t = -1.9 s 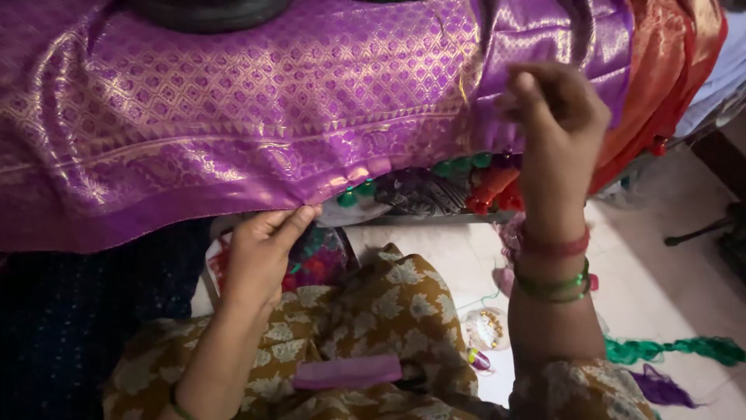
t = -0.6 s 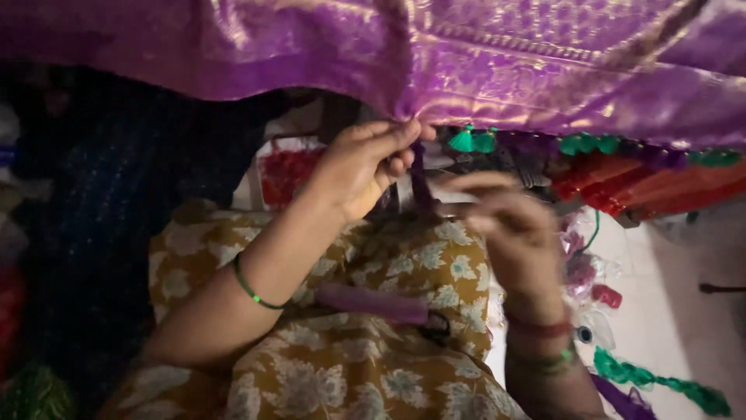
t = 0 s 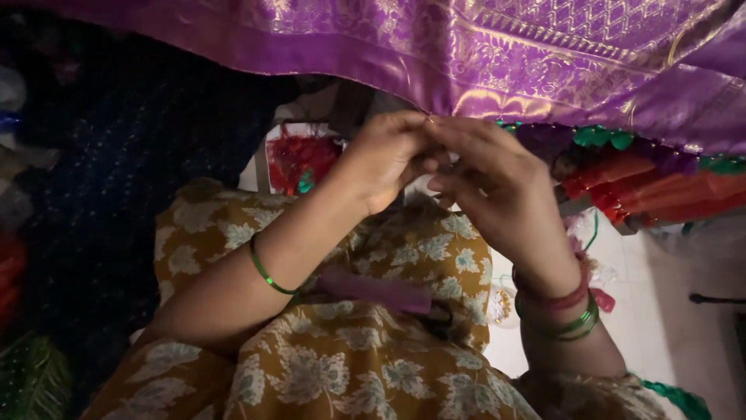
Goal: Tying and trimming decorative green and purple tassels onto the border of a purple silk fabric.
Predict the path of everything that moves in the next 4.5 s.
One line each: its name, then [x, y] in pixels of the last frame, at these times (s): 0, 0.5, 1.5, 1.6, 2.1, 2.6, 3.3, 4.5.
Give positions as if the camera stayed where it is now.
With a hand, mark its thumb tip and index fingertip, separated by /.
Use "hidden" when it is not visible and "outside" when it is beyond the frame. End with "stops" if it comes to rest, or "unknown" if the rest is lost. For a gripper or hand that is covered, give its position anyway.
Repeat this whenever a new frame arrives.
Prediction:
purple silk fabric with gold pattern: [449, 58] [461, 68] [465, 8] [466, 2] [468, 28] [458, 17] [457, 40] [456, 38]
dark purple thread bundle: [445, 151] [443, 140] hidden hidden hidden hidden [411, 182] [433, 160]
thin gold thread: hidden [437, 173] hidden hidden hidden hidden hidden [470, 120]
left hand: [438, 128]/[446, 134] [443, 120]/[455, 131] [439, 126]/[451, 121] [437, 122]/[445, 108] [446, 128]/[451, 126] [436, 136]/[436, 124] [444, 137]/[441, 127] [456, 122]/[432, 141]
right hand: [437, 179]/[432, 130] [490, 237]/[505, 192] [439, 99]/[425, 85] [438, 88]/[433, 81] [464, 119]/[459, 110] [447, 94]/[436, 86] [466, 137]/[456, 140] [480, 123]/[475, 131]

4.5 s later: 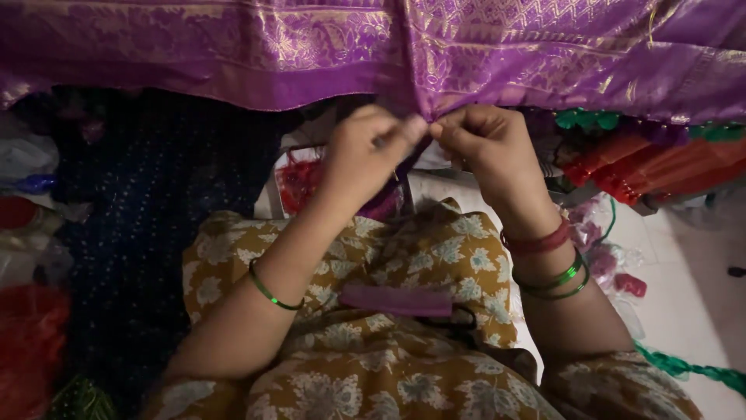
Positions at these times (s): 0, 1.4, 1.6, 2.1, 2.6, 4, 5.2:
dark purple thread bundle: [402, 169] hidden hidden [411, 197] hidden [405, 182] [416, 171]
left hand: [420, 129]/[401, 150] [420, 139]/[415, 139] [415, 139]/[407, 137] [411, 160]/[416, 157] [418, 142]/[442, 117] [414, 133]/[415, 131] [406, 115]/[400, 120]
right hand: [439, 126]/[436, 135] [438, 138]/[433, 121] [432, 140]/[418, 125] [457, 114]/[460, 117] [447, 142]/[448, 139] [439, 132]/[437, 95] [461, 129]/[471, 131]

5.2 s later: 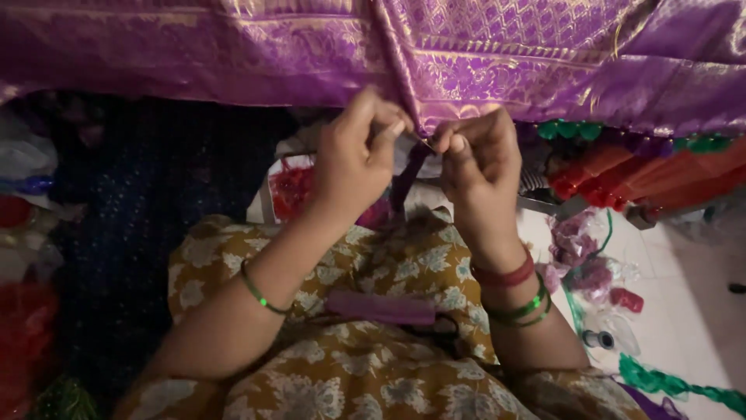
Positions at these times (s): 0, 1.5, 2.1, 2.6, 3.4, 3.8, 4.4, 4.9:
purple silk fabric with gold pattern: [396, 56] [396, 56] [379, 44] [390, 71] stops
black-handled scissors: [441, 329] [486, 239] [498, 222] [478, 178] [433, 329] [456, 325] stops
dark purple thread bundle: [408, 175] [367, 169] [365, 151] [376, 183] [270, 268] [258, 274] [390, 205] [341, 222]
left hand: [398, 120]/[392, 125] [373, 122]/[363, 127] [396, 112]/[400, 110] [392, 141]/[395, 146] [261, 254]/[272, 253] [231, 278]/[245, 275] [379, 187]/[396, 199] [335, 182]/[351, 191]
right hand: [451, 134]/[461, 136] [517, 294]/[513, 288] [518, 267]/[523, 265] [497, 228]/[511, 192] [474, 338]/[440, 320] [313, 257]/[292, 247] [427, 189]/[416, 186] [358, 247]/[343, 256]

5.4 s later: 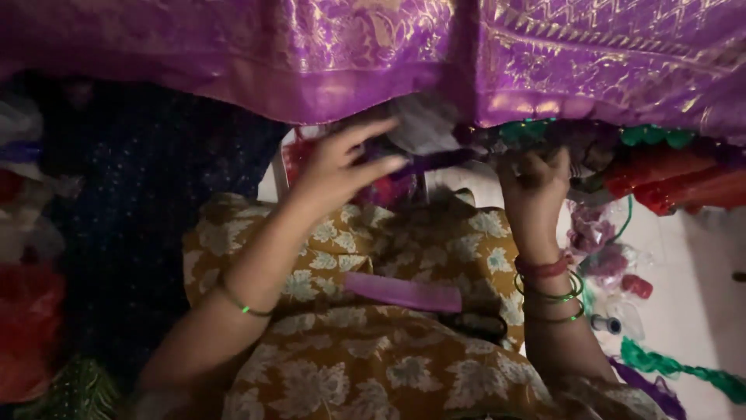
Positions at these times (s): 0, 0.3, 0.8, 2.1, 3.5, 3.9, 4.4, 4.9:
purple silk fabric with gold pattern: [437, 58] [412, 15] [427, 14] [414, 8] [418, 11] [409, 4] [401, 89] [403, 57]
pink plastic comb: [402, 292] [402, 292] [402, 292] [402, 292] [402, 292] [402, 292] [402, 292] [393, 252]
dark purple thread bundle: [434, 161] [487, 151] [428, 169] [429, 171] [553, 147] [432, 135] [438, 146] [412, 115]
left hand: [401, 160]/[393, 120] [441, 84]/[458, 87] [463, 103]/[460, 98] [461, 124]/[471, 113] [454, 125]/[458, 122] [432, 124]/[450, 134] [428, 114]/[427, 113] [431, 109]/[428, 110]
right hand: [501, 166]/[507, 161] [496, 164]/[509, 164] [451, 146]/[457, 140] [496, 106]/[509, 96] [733, 228]/[655, 254] [504, 175]/[461, 169] [459, 112]/[442, 118] [402, 256]/[415, 255]

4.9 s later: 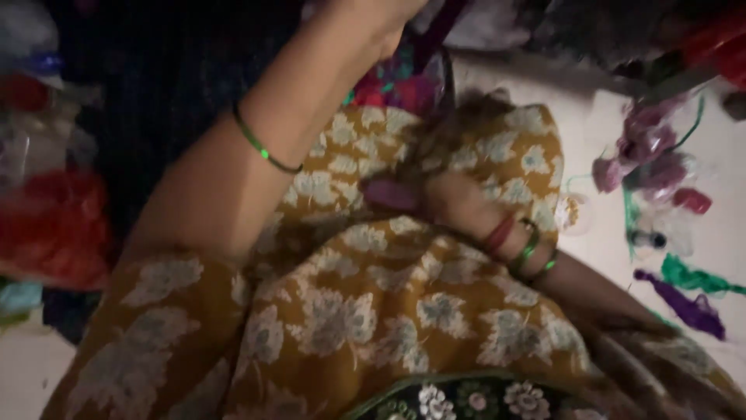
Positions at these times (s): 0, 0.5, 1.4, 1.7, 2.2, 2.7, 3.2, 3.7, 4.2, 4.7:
pink plastic comb: [410, 198] [456, 158] [565, 46] [543, 70] [468, 162] [384, 200] stops
dark purple thread bundle: [438, 29] [443, 50] [434, 73] [438, 40] [431, 42] [439, 55] [466, 51] [447, 77] hidden hidden
left hand: [462, 19]/[458, 23] outside/[463, 8] outside/[456, 5] outside/[449, 5] outside/[448, 12] [441, 41]/[452, 58] [464, 10]/[464, 14] [460, 14]/[463, 14] outside outside
right hand: [420, 201]/[433, 201] [482, 185]/[484, 133] [551, 49]/[521, 10] [533, 60]/[506, 33] [454, 186]/[440, 168] outside [473, 28]/[476, 14] [473, 35]/[451, 38] outside outside

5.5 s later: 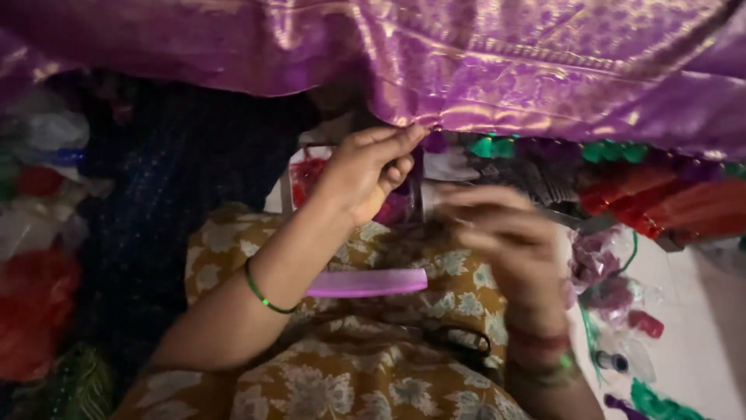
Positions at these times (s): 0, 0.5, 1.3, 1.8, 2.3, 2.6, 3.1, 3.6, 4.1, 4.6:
purple silk fabric with gold pattern: [414, 61] [403, 69] [408, 74] [401, 39] [410, 57] [419, 59] [409, 54] [409, 41] [408, 41] [416, 56]
dark purple thread bundle: [417, 175] [401, 196] [404, 193] [392, 196] [394, 193] [394, 195] [401, 188] [407, 176] [414, 164] [420, 151]
thin gold thread: [513, 157] [437, 184] [424, 184] hidden hidden hidden [449, 112] [446, 115] [444, 119] [442, 121]
left hand: [412, 133]/[423, 137] [418, 138]/[426, 143] [425, 145]/[426, 154] [407, 146]/[410, 145] [418, 145]/[421, 141] [421, 146]/[420, 144] [426, 145]/[427, 136] [425, 144]/[417, 136] [415, 153]/[416, 134] [428, 150]/[418, 141]
right hand: [484, 231]/[478, 226] [514, 198]/[512, 189] [443, 189]/[442, 177] [401, 122]/[387, 110] [420, 141]/[422, 126] [457, 160]/[446, 156] [436, 119]/[434, 113] [433, 123]/[415, 107] [432, 115]/[431, 110] [447, 134]/[441, 137]

